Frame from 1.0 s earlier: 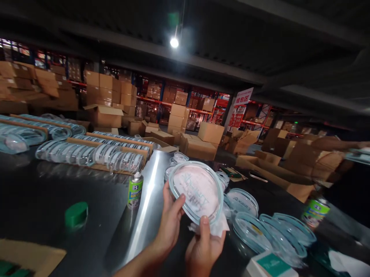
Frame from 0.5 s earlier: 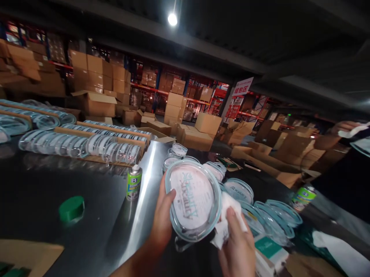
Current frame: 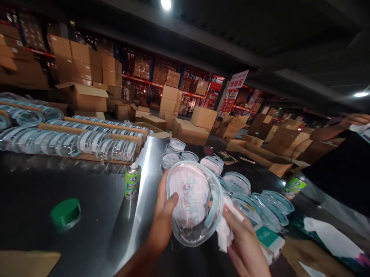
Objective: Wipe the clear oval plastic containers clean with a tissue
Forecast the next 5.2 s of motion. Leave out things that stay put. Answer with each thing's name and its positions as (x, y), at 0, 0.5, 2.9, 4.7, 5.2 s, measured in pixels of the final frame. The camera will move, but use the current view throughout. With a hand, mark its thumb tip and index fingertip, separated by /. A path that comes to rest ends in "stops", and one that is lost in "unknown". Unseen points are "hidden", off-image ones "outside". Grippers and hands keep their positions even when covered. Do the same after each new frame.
clear oval plastic container: (194, 203) (202, 214) (195, 225) (195, 220) (199, 218)
white tissue: (227, 224) (239, 223) (231, 247) (199, 238) (203, 228)
left hand: (176, 189)/(169, 169) (181, 197)/(181, 174) (188, 193)/(195, 188) (184, 190)/(189, 183) (186, 191)/(191, 184)
right hand: (222, 205)/(219, 196) (230, 207)/(221, 202) (223, 226)/(213, 227) (208, 218)/(201, 218) (206, 217)/(203, 218)

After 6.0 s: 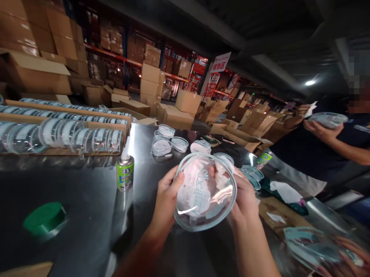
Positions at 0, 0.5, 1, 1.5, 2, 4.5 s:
clear oval plastic container: (204, 192) (193, 185) (201, 197) (202, 198) (204, 203) (174, 168)
white tissue: (223, 192) (256, 203) (230, 186) (260, 196) (228, 193) (227, 221)
left hand: (184, 170)/(187, 162) (170, 165)/(170, 156) (182, 171)/(181, 162) (181, 170)/(180, 161) (188, 175)/(186, 164) (149, 166)/(144, 156)
right hand: (222, 173)/(222, 165) (251, 201)/(256, 194) (240, 193)/(236, 188) (261, 204)/(256, 204) (238, 202)/(228, 203) (231, 226)/(222, 225)

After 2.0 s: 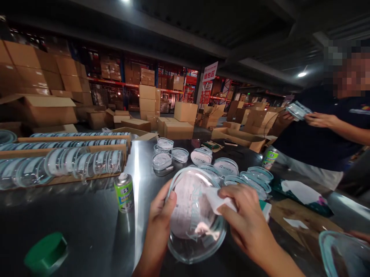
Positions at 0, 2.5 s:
clear oval plastic container: (195, 215) (166, 182)
white tissue: (219, 201) (220, 232)
left hand: (176, 187)/(177, 176) (140, 182)/(137, 173)
right hand: (230, 209)/(220, 211) (225, 237)/(215, 237)

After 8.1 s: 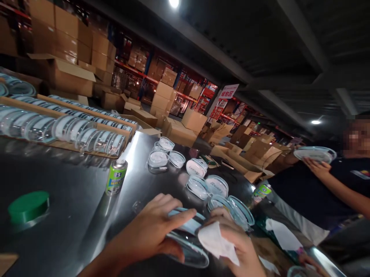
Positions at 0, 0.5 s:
clear oval plastic container: (180, 237) (189, 235)
white tissue: (219, 242) (238, 233)
left hand: (187, 263)/(198, 211) (183, 218)/(198, 204)
right hand: (215, 250)/(202, 240) (231, 234)/(226, 226)

